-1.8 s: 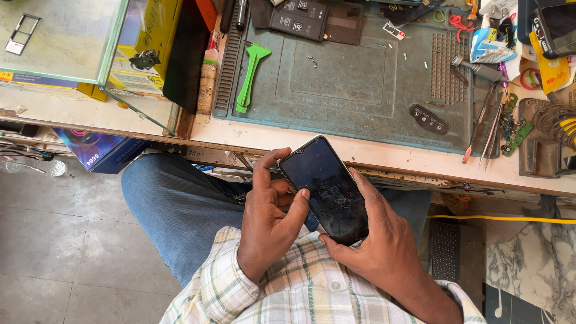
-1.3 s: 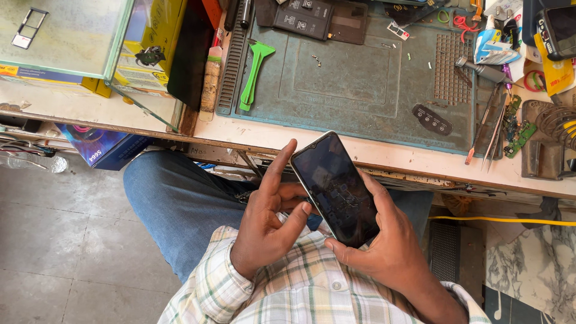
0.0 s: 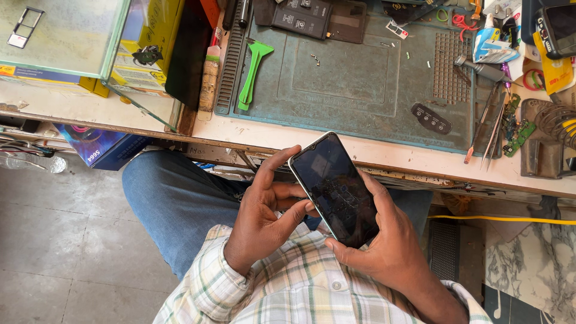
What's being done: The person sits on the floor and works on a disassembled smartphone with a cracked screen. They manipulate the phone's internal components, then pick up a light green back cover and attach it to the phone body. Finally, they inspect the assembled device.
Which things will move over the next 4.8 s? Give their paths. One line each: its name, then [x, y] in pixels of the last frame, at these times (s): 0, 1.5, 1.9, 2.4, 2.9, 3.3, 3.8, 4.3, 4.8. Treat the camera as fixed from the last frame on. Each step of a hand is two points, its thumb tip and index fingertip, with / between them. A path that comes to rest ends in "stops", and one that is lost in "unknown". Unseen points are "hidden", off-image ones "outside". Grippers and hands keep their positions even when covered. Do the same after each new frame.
cracked smartphone with light green back: [335, 190] [330, 192] [326, 182] [311, 193] [327, 211] [332, 211] [314, 210] [314, 224] [318, 229]
flat black metal pry tool: [430, 119] [430, 119] [430, 119] [430, 119] [430, 119] [430, 119] [430, 119] [455, 118] [445, 118]
left hand: [307, 203]/[296, 148] [301, 198]/[291, 152] [328, 201]/[317, 156] [320, 201]/[300, 148] [331, 230]/[318, 156] [304, 231]/[301, 219] [288, 207]/[284, 190] [299, 211]/[295, 201] [303, 216]/[297, 206]
right hand: [330, 245]/[359, 170] [326, 248]/[358, 173] [322, 237]/[360, 168] [323, 266]/[333, 191] [368, 210]/[360, 172] [382, 214]/[381, 194] [352, 239]/[355, 218] [455, 128]/[468, 115] [443, 132]/[455, 115]

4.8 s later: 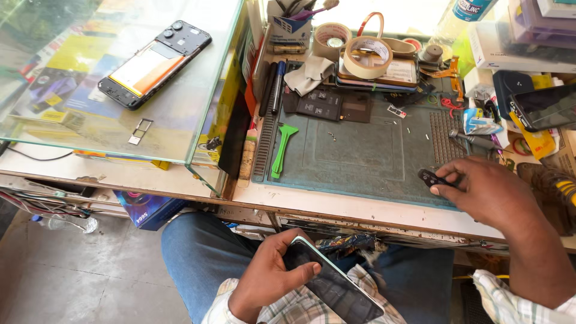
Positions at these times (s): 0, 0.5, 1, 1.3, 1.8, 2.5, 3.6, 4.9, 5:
cracked smartphone with light green back: [331, 282] [335, 288] [339, 285] [341, 284] [344, 279] [340, 277] [343, 281] [383, 300] [383, 300]
flat black metal pry tool: [434, 180] [436, 183] [436, 180] [434, 179] [439, 220] [403, 304] [399, 312] [437, 295] [437, 294]
left hand: [317, 269]/[312, 259] [323, 275]/[318, 263] [327, 272]/[322, 261] [330, 271]/[326, 259] [338, 272]/[324, 260] [338, 274]/[322, 261] [346, 278]/[330, 262] [398, 318]/[390, 277] [396, 318]/[390, 278]
right hand: [436, 191]/[445, 177] [435, 197]/[447, 186] [432, 196]/[445, 187] [431, 195]/[442, 182] [432, 229]/[448, 229] [392, 311]/[388, 286] [382, 316]/[378, 305] [414, 292]/[421, 280] [414, 291]/[423, 284]

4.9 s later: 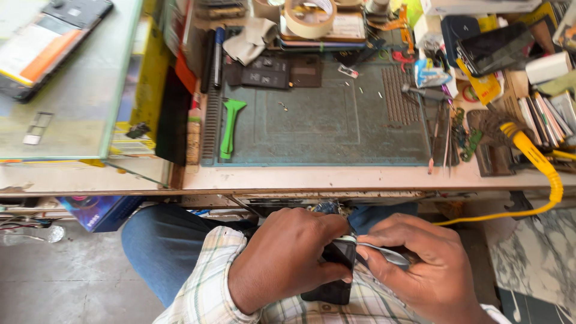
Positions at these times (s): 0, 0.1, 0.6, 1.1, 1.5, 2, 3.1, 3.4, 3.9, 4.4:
cracked smartphone with light green back: [335, 266] [336, 266] [347, 269] [345, 257] [366, 258] [371, 254] [374, 255] [375, 257] [383, 261] [379, 271]
flat black metal pry tool: [383, 253] [384, 252] [382, 252] [386, 236] [391, 237] [397, 238] hidden hidden hidden hidden
left hand: [350, 281]/[340, 243] [349, 281]/[341, 243] [361, 277]/[356, 238] [376, 265]/[354, 237] [392, 280]/[374, 249] [382, 277]/[363, 250] [388, 280]/[364, 248] [388, 282]/[369, 245] [382, 295]/[373, 255] [371, 298]/[365, 261]
right hand: [365, 253]/[370, 241] [365, 252]/[372, 244] [377, 256]/[373, 239] [382, 247]/[375, 228] [364, 244]/[352, 224] [387, 248]/[379, 224] [394, 252]/[379, 228] [401, 261]/[368, 232] [408, 252]/[382, 238] [405, 263]/[381, 247]

